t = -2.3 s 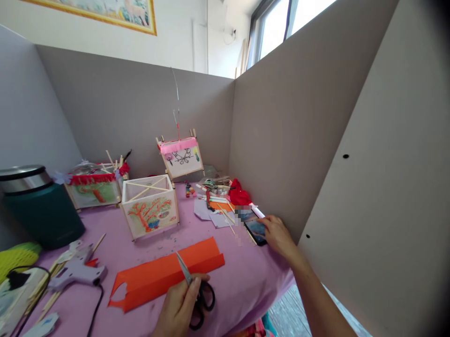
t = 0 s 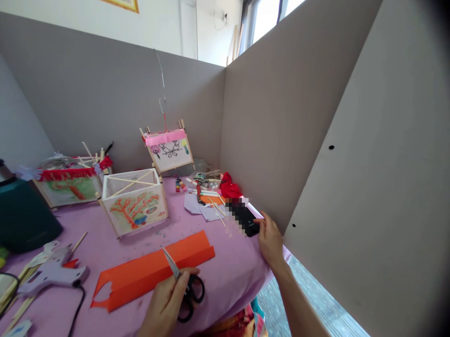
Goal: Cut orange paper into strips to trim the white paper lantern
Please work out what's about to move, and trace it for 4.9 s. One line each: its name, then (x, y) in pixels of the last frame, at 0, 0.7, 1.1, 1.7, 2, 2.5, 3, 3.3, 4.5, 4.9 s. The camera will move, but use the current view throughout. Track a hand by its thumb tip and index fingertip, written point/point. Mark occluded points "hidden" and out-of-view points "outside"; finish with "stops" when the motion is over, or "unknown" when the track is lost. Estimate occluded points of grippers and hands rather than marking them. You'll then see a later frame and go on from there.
right hand: (263, 222)/(259, 211) (259, 229)/(253, 218) (262, 227)/(258, 215) (255, 220)/(249, 208) (261, 220)/(257, 208) (257, 223)/(251, 211) (260, 220)/(256, 206) (259, 224)/(253, 210) (261, 222)/(257, 212) (263, 228)/(258, 217)

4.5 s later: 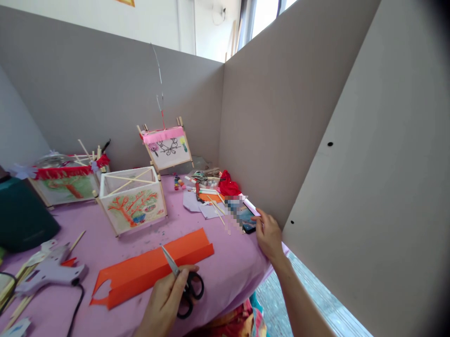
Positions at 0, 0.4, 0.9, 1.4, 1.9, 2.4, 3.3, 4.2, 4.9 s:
black-handled scissors: (182, 282) (182, 281) (183, 282) (183, 282) (180, 281) (172, 279) (222, 243) (234, 252) (247, 272)
long orange paper with heart cutout: (153, 269) (153, 269) (153, 269) (153, 269) (153, 269) (153, 269) (158, 262) (162, 266) (161, 269)
left hand: (187, 269)/(194, 267) (188, 270)/(195, 268) (188, 271)/(195, 267) (188, 270)/(195, 266) (179, 270)/(190, 265) (172, 269)/(183, 258) (167, 286)/(174, 266) (181, 277)/(186, 260) (180, 279)/(185, 259)
right hand: (259, 220)/(255, 210) (262, 226)/(257, 214) (258, 218)/(253, 208) (262, 218)/(258, 208) (214, 266)/(206, 255) (185, 300)/(176, 273) (220, 249)/(217, 240) (238, 256)/(237, 253) (260, 283)/(244, 268)

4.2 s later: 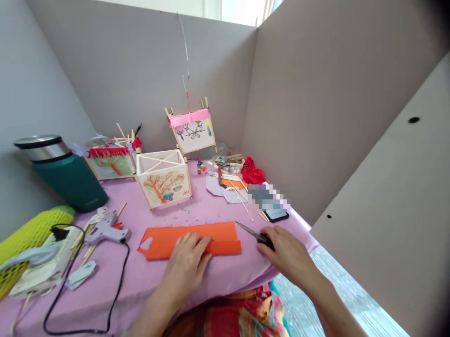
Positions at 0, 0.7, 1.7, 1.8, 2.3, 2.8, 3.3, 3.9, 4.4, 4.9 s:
black-handled scissors: (258, 237) (272, 257) (255, 258) (255, 258) (256, 260) (256, 263) (257, 270) (254, 270) stops
left hand: (207, 251)/(211, 238) (206, 253)/(211, 237) (228, 240)/(229, 224) (228, 240)/(230, 225) unknown
right hand: (262, 241)/(261, 238) (286, 270)/(269, 254) (271, 265)/(251, 258) (271, 265)/(250, 258) (272, 268)/(253, 260) (273, 275)/(250, 263) (273, 278)/(248, 265) (269, 281)/(244, 265) stops

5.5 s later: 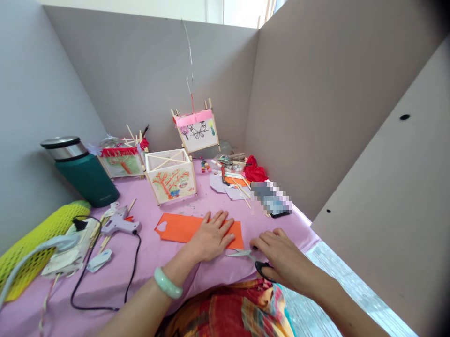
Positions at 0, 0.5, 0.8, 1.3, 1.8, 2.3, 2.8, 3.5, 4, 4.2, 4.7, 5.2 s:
black-handled scissors: (253, 257) (252, 255) (255, 262) (244, 272) (234, 276) (223, 280) stops
long orange paper with heart cutout: (200, 231) (200, 231) (204, 219) (191, 224) (177, 221) (172, 225) (169, 228) (171, 229) (172, 233) stops
left hand: (234, 235)/(234, 220) (232, 231)/(234, 218) (209, 237)/(216, 231) (190, 227)/(197, 223) (190, 227)/(189, 223) (187, 231)/(184, 224) (187, 231)/(182, 225) (188, 233)/(184, 228) (191, 236)/(187, 235) (189, 236)/(185, 234) (189, 237)/(186, 232) (187, 238)/(185, 236)
right hand: (268, 264)/(253, 253) (268, 261)/(256, 257) (256, 272)/(251, 265) (260, 279)/(243, 279) unknown

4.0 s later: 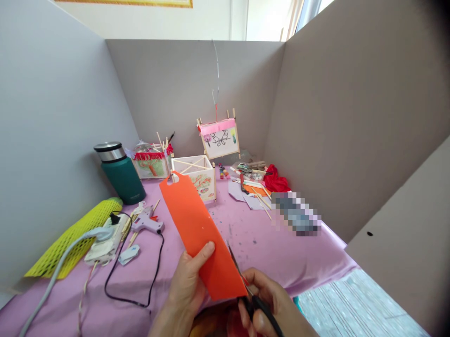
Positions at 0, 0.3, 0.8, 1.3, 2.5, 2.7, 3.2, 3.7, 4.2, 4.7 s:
long orange paper with heart cutout: (200, 237) (200, 237) (199, 237) (197, 237) (201, 243) (201, 242) (201, 243) (205, 233) (210, 231) (210, 231)
left hand: (217, 242)/(211, 241) (215, 243)/(209, 240) (215, 243)/(210, 238) (213, 244)/(209, 241) (218, 251)/(213, 250) (218, 252)/(213, 249) (210, 246)/(208, 244) (208, 235)/(200, 222) (233, 245)/(231, 237) (230, 248)/(226, 241)
right hand: (260, 325)/(238, 299) (253, 321)/(240, 303) (239, 323)/(242, 303) (245, 322)/(231, 280) (238, 321)/(233, 278) (237, 322)/(234, 279) (233, 324)/(233, 281) unknown

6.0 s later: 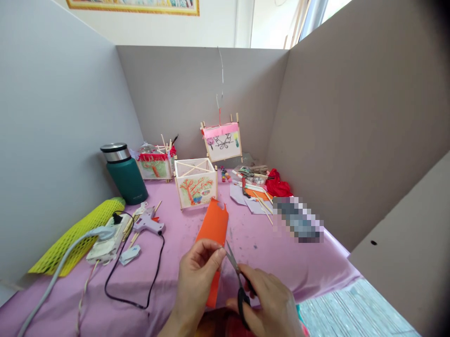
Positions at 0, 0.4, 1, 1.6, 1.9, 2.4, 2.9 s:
black-handled scissors: (242, 286) (246, 279) (242, 282) (239, 288) (244, 281) (252, 292) (255, 288)
long orange paper with heart cutout: (212, 234) (212, 234) (212, 234) (212, 234) (212, 234) (209, 252) (230, 258)
left hand: (225, 247)/(221, 252) (231, 260)/(231, 266) (225, 245)/(224, 248) (222, 246)/(223, 251) (213, 244)/(217, 254) (204, 238)/(198, 225) (222, 241)/(219, 227)
right hand: (232, 294)/(239, 268) (236, 294)/(237, 271) (235, 288)/(241, 266) (228, 299)/(229, 274) (235, 301)/(227, 279) (243, 308)/(237, 287) (241, 292)/(244, 269)

